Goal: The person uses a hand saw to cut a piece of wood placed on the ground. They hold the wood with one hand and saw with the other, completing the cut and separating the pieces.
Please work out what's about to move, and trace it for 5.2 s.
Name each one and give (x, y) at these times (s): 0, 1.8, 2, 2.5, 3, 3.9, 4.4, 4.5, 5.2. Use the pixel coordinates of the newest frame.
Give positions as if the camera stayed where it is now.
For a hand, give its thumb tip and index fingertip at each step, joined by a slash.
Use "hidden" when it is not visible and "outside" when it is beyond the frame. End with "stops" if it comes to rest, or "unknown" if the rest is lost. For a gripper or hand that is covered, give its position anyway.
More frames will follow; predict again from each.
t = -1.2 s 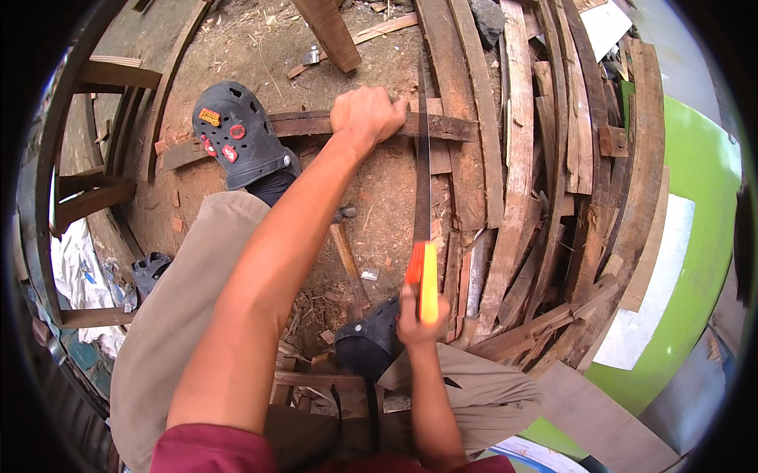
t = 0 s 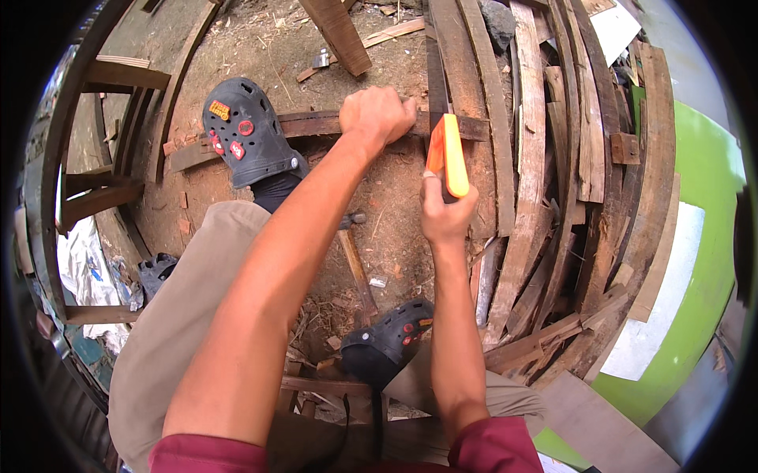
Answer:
hand saw with orange and yellow handle: (441, 112) (440, 103) (448, 260) (454, 237) (445, 193) (455, 166) (458, 184) (454, 186) (448, 181)
left hand: (409, 101)/(385, 112) (407, 103)/(385, 115) (402, 97)/(378, 111) (405, 93)/(382, 109) (401, 91)/(378, 107) (407, 165)/(395, 129) (411, 78)/(377, 90) (400, 77)/(376, 95) (405, 89)/(378, 101)
right hand: (425, 198)/(425, 218) (430, 213)/(432, 232) (437, 321)/(435, 319) (451, 312)/(448, 302) (439, 276)/(436, 284) (432, 244)/(433, 252) (448, 269)/(449, 267) (444, 270)/(442, 264) (450, 259)/(443, 269)

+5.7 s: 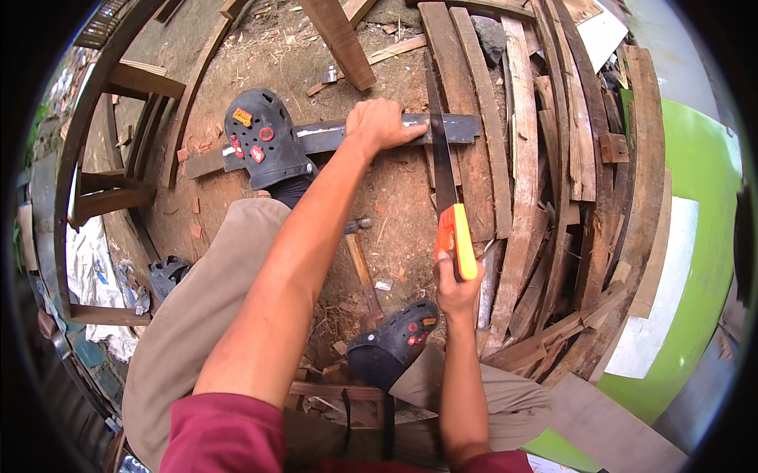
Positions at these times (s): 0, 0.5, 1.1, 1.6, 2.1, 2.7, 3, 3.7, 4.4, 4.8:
hand saw with orange and yellow handle: (444, 177) (443, 174) (441, 190) (442, 215) (442, 164) (441, 188) (442, 156) (444, 143) (444, 161) (442, 183)
right hand: (438, 254)/(439, 268) (437, 251)/(440, 267) (438, 269)/(441, 283) (434, 286)/(438, 296) (442, 225)/(440, 238) (444, 250)/(440, 263) (450, 221)/(444, 246) (453, 200)/(445, 219) (452, 225)/(443, 241) (453, 240)/(445, 256)

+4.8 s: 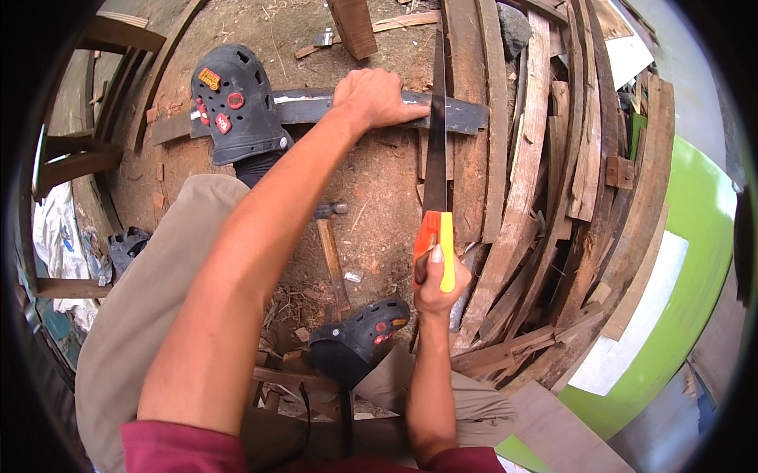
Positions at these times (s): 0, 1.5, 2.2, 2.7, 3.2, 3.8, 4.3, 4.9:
hand saw with orange and yellow handle: (436, 175) (443, 127) (443, 162) (449, 100) (446, 114) (448, 169) (543, 210) (454, 282)
left hand: (423, 109)/(386, 96) (407, 81)/(387, 94) (409, 64)/(386, 80) (405, 64)/(385, 76) (401, 63)/(382, 76) (406, 75)/(386, 90) (431, 114)/(385, 84) (401, 132)/(395, 95)
right hand: (440, 241)/(428, 256) (450, 191)/(438, 213) (441, 240)/(432, 254) (450, 172)/(442, 194) (456, 174)/(449, 198) (455, 232)/(440, 249) (514, 281)/(497, 290) (420, 351)/(421, 350)

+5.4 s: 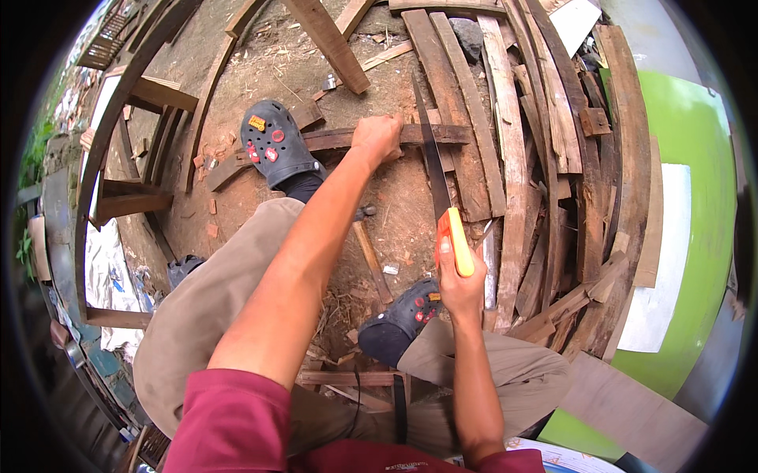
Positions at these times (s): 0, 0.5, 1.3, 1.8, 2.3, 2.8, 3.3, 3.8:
hand saw with orange and yellow handle: (439, 189) (434, 148) (441, 218) (435, 179) (431, 128) (429, 134) (430, 153) (428, 148)
right hand: (439, 246)/(440, 257) (438, 208)/(442, 214) (440, 278)/(440, 269) (439, 245)/(438, 246) (434, 186)/(429, 200) (429, 190)/(428, 194) (434, 213)/(432, 221) (435, 216)/(432, 223)

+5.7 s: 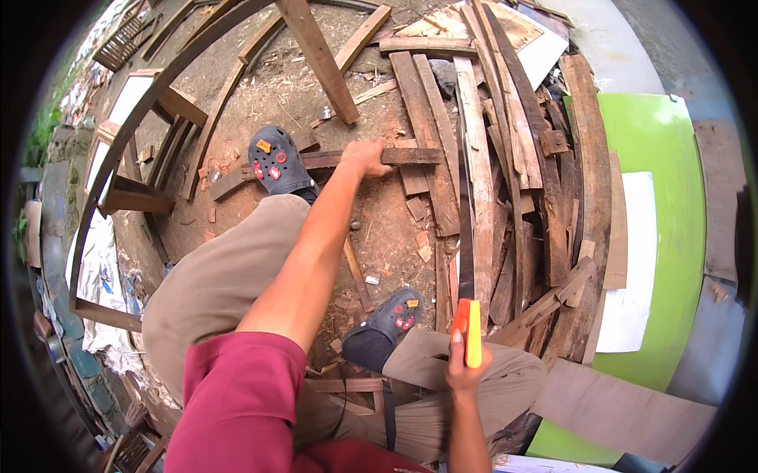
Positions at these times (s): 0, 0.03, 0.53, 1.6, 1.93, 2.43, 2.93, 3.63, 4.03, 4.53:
hand saw with orange and yellow handle: (467, 266) (468, 277) (477, 309) (572, 189) (492, 173) (468, 192) stops
wooden beam with one dark painted side: (334, 160) (335, 158) (338, 161) (338, 161) (338, 161) (334, 155) (324, 171) (322, 176) (325, 172) (322, 164)
left hand: (384, 169)/(378, 148) (385, 169)/(378, 147) (360, 218)/(359, 203) (420, 336)/(418, 272) (301, 178)/(290, 156) (355, 168)/(349, 139) (343, 156)/(332, 165) (343, 196)/(351, 162) (343, 189)/(350, 168) (346, 177)/(347, 157)
right hand: (455, 334)/(454, 329) (457, 346)/(456, 343) (458, 352)/(461, 343) (557, 293)/(576, 263) (455, 232)/(474, 222) (437, 242)/(451, 229) (411, 174)/(417, 146) (408, 192)/(416, 161) (415, 189)/(419, 162) (399, 195)/(406, 165)

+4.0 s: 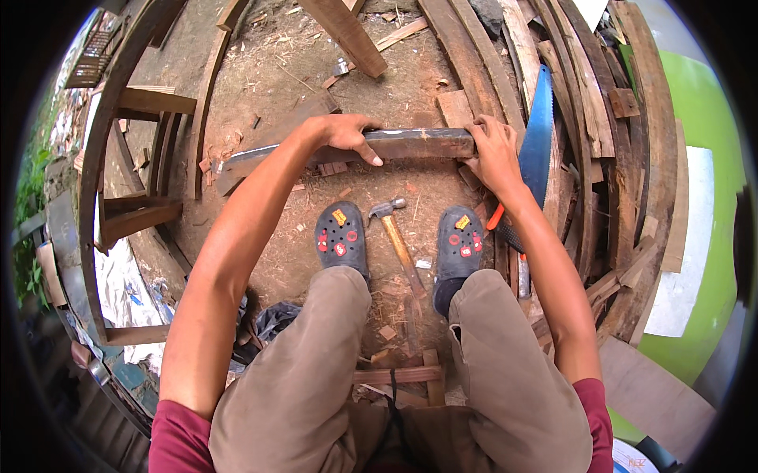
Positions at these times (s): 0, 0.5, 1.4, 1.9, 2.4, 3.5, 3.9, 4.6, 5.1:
hand saw with orange and yellow handle: (535, 166) (535, 166) (535, 166) (535, 166) (535, 166) (531, 162) (548, 172) (480, 166) (474, 170)
wooden beam with one dark painted side: (353, 148) (348, 140) (349, 124) (347, 120) (355, 131) (355, 123) (355, 129) (372, 130) (364, 132)
left hand: (379, 167)/(384, 136) (381, 150)/(378, 124) (384, 143)/(373, 103) (383, 141)/(370, 100) (386, 146)/(371, 115) (396, 130)/(365, 102) (399, 145)/(381, 119) (419, 109)/(390, 126) (411, 108)/(393, 119)
right hand: (467, 156)/(470, 123) (450, 166)/(457, 129) (441, 140)/(447, 97) (434, 141)/(448, 94) (453, 144)/(459, 112) (495, 237)/(507, 212) (539, 238)/(545, 223) (504, 245)/(504, 239) (478, 250)/(475, 240)

